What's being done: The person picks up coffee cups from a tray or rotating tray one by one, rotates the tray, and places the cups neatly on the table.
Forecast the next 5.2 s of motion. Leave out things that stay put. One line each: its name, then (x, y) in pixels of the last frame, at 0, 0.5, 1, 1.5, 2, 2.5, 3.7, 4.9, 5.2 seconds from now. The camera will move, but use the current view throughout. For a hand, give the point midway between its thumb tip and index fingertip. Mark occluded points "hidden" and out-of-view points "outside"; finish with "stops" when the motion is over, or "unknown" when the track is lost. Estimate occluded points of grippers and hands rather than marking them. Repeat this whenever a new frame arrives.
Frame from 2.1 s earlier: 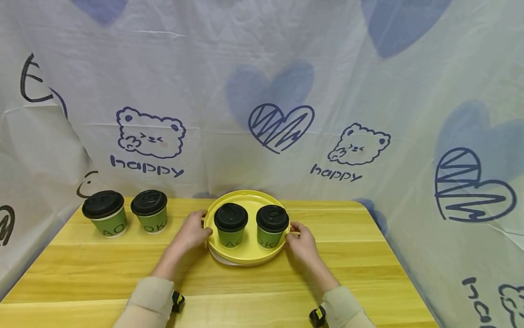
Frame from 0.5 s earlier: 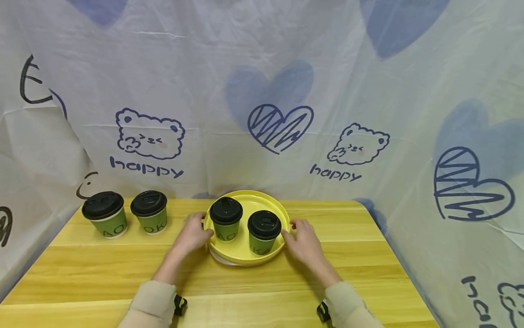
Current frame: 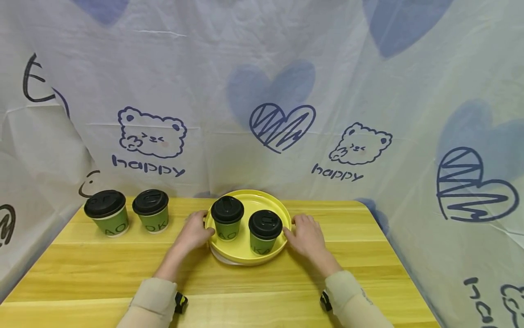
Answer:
green coffee cup with black lid: (228, 218) (228, 218) (228, 218) (228, 218) (228, 217) (230, 217) (225, 213) (199, 217) (190, 218)
left hand: (210, 217) (210, 217) (210, 213) (221, 211) (226, 211) (227, 213) (221, 209) (194, 215) (187, 217)

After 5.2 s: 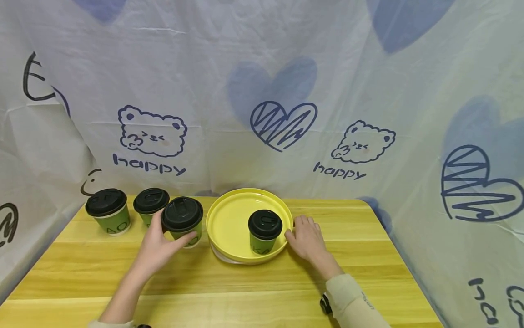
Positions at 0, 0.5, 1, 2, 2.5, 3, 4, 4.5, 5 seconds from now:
green coffee cup with black lid: (183, 221) (165, 226) (143, 230) (96, 240) (85, 245) (84, 248) stops
left hand: (187, 216) (168, 220) (147, 225) (109, 236) (93, 239) (88, 244) (90, 242) (81, 230) (110, 223)

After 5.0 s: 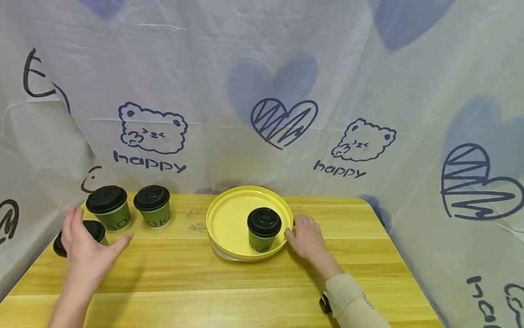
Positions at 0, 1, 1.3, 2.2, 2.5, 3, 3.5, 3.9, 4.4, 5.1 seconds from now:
left hand: (110, 219) (176, 208) (192, 212) (212, 223) (211, 222) (211, 220) stops
right hand: (287, 224) (287, 224) (287, 225) (287, 225) (286, 225) (290, 210) (290, 214) (290, 218) (287, 221) (286, 222)

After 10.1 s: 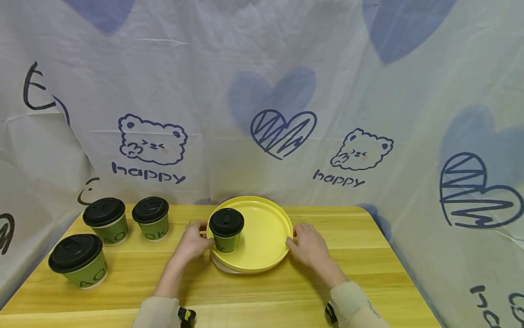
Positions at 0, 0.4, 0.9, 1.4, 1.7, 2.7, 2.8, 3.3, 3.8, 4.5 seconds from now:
left hand: (211, 230) (211, 230) (209, 226) (214, 222) (220, 221) (227, 224) (227, 223) (226, 223) (225, 221) (219, 218)

